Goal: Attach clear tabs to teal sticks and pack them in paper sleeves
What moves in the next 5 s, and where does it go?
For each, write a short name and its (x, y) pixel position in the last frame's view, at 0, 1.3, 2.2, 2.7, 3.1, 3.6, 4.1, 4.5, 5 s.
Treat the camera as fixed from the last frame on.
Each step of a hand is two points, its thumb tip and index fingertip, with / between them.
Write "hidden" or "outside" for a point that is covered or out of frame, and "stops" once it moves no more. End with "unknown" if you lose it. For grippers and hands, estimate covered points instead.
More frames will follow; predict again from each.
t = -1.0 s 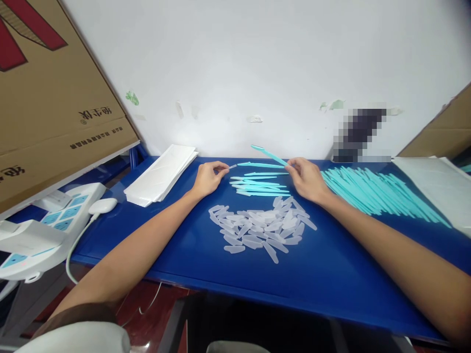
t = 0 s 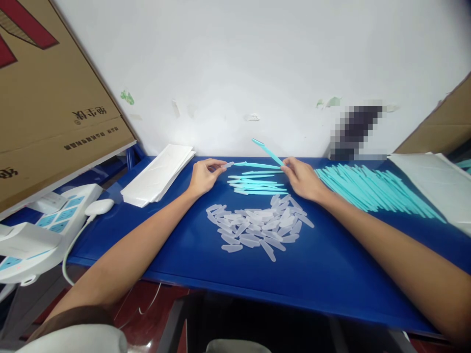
teal stick: (269, 153) (277, 151) (265, 162) (261, 168) (261, 169) (260, 171) (261, 171) (264, 170) (283, 154)
left hand: (226, 168)/(227, 163) (266, 201)/(275, 200) (244, 196)/(249, 201) (234, 169)/(234, 171) (233, 168)/(235, 169) (238, 172)/(239, 173) (242, 179)/(245, 179) (277, 197)/(279, 201) (283, 190)/(280, 193)
right hand: (283, 167)/(284, 170) (286, 166)/(286, 169) (283, 169)/(280, 169) (282, 170)/(278, 170) (283, 170)/(278, 169) (280, 171)/(274, 171) (284, 174)/(278, 175) (285, 173)/(284, 176) (294, 163)/(291, 167)

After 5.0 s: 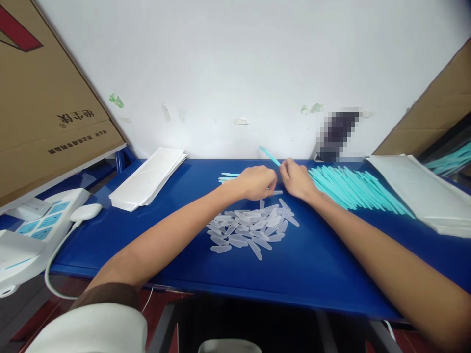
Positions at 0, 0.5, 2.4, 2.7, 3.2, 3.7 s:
teal stick: (271, 157) (250, 169) hidden hidden hidden hidden
small bunch of teal sticks: (230, 178) (230, 178) (241, 184) (239, 180) (274, 150) (282, 151)
white paper sleeve: (148, 176) (148, 176) (148, 176) (152, 175) (150, 174) (130, 97)
left hand: (270, 191)/(268, 194) (222, 171)/(221, 171) (176, 148)/(174, 156) (174, 172)/(156, 157) (175, 173)/(150, 153) (160, 123)/(130, 101)
right hand: (281, 165)/(278, 169) (271, 171)/(269, 174) (240, 193)/(239, 184) (238, 186)/(239, 182) (259, 148)/(268, 152) (266, 154)/(267, 161)

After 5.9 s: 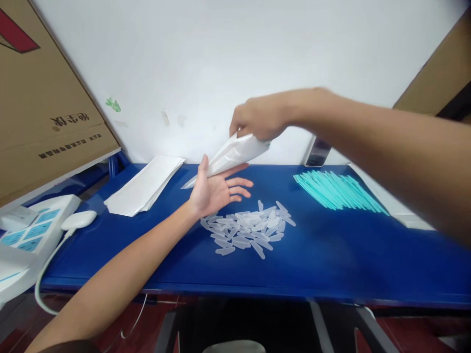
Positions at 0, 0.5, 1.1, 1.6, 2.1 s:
white paper sleeve: (230, 157) (318, 171) (403, 185) stops
left hand: (207, 154)/(248, 169) (221, 163)/(232, 180) (220, 167)/(224, 178) (217, 176)/(215, 185) (219, 178)/(215, 188)

